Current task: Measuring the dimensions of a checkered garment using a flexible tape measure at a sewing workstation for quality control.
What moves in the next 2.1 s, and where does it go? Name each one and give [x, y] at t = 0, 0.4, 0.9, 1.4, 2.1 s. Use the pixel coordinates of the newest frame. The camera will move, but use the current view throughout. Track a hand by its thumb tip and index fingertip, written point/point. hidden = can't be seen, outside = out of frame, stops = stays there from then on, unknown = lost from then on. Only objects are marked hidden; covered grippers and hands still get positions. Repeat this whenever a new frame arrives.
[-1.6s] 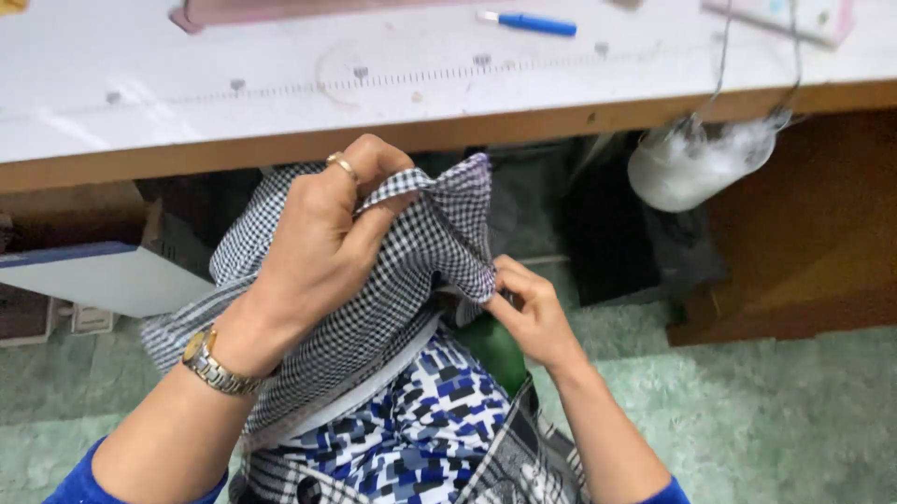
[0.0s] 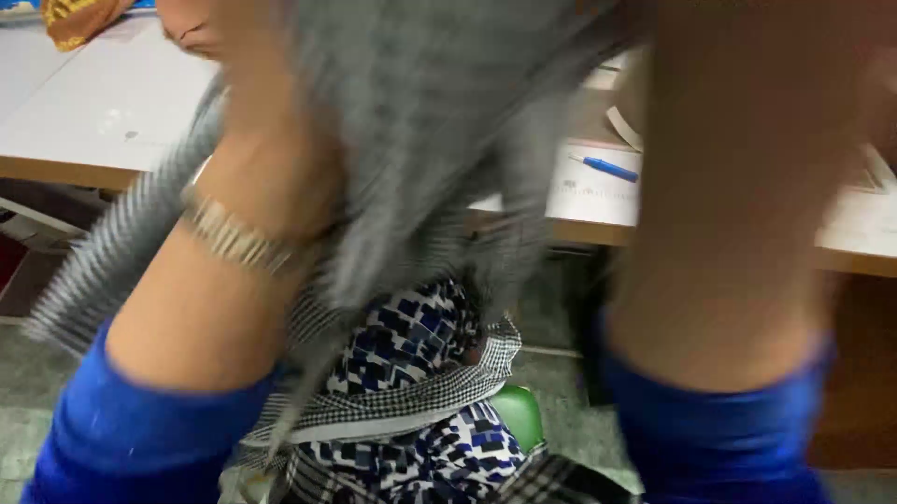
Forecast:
black-and-white checkered garment: [399, 154] [435, 351] [434, 358] [433, 383] [456, 373]
yellow flexible tape measure: hidden [557, 446] [557, 446] [557, 446] [591, 433]
left hand: [524, 112]/[484, 107] [495, 225]/[470, 235] [422, 224]/[408, 252] [540, 350]/[548, 339] [574, 345]/[568, 342]
right hand: [646, 16]/outside [661, 302]/[651, 290] [564, 433]/[562, 443] [565, 425]/[565, 435] [617, 429]/[592, 406]

